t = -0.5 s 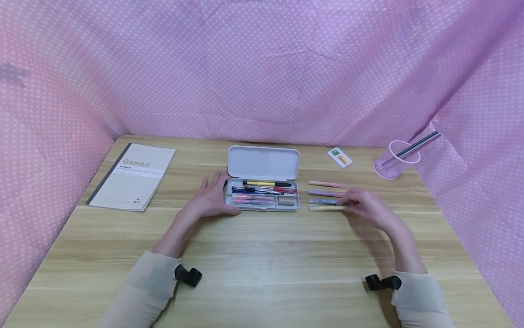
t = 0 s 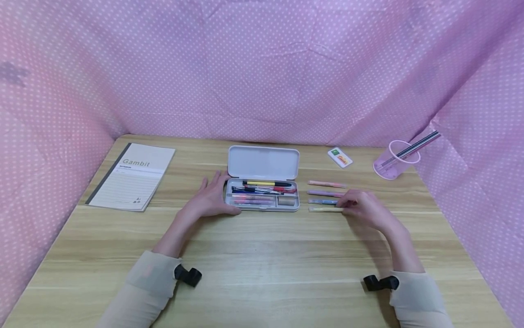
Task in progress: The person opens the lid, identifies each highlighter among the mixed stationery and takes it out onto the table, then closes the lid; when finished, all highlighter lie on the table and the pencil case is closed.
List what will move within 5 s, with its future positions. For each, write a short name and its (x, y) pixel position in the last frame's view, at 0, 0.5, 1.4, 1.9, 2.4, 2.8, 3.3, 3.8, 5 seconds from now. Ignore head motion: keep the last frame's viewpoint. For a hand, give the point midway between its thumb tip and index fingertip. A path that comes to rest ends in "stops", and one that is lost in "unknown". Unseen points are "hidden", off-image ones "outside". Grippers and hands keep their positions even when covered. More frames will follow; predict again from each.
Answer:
right hand: (341, 212) (341, 212) (338, 208) (302, 192) (261, 193) (258, 204) stops

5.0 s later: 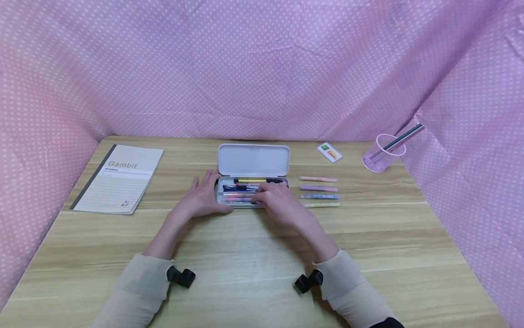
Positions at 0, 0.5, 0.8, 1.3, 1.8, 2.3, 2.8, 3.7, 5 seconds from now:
gray-green highlighter: (243, 203) (243, 203) (243, 203) (243, 203) (243, 203) (244, 203) (244, 203) (248, 201) (320, 208)
right hand: (253, 204) (254, 200) (254, 201) (254, 201) (255, 200) (254, 200) (253, 203) (260, 202) (336, 209)

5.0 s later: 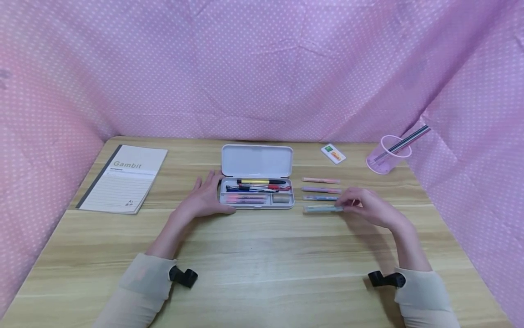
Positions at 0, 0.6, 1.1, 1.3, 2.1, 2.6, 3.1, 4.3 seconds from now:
right hand: (339, 210) (338, 217) (337, 217) (337, 217) (336, 213) (301, 195) (254, 197) (252, 204)

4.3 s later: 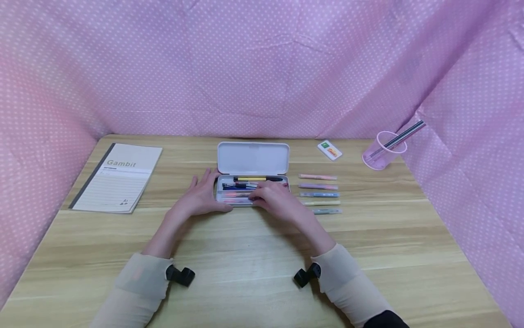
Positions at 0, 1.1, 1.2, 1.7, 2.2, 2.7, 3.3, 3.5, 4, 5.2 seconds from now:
purple highlighter: (243, 200) (244, 200) (244, 200) (258, 196) (299, 203) (321, 216) (323, 220) (322, 220) (322, 219) (328, 218)
right hand: (248, 202) (249, 202) (250, 201) (267, 197) (308, 204) (332, 216) (333, 222) (332, 222) (332, 222) (328, 208)

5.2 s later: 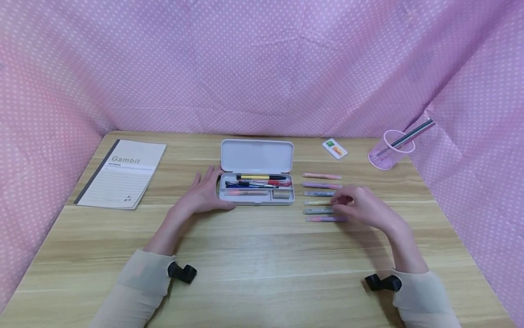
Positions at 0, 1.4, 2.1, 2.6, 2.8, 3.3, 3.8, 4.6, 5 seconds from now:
right hand: (332, 208) (250, 192) (250, 198) stops

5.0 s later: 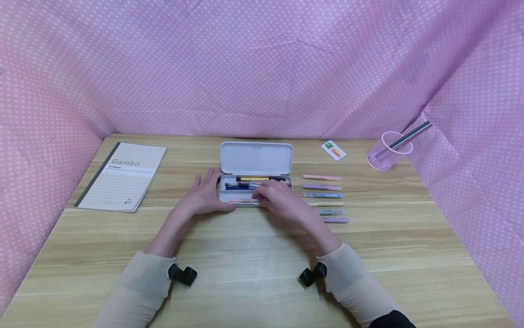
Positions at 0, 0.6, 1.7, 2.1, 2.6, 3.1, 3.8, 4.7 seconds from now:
pink and gray highlighter: (247, 200) (247, 200) (305, 208) (321, 223) (323, 226) stops
right hand: (253, 202) (254, 201) (315, 211) (333, 225) (336, 229) (337, 229) (339, 229) (310, 172)

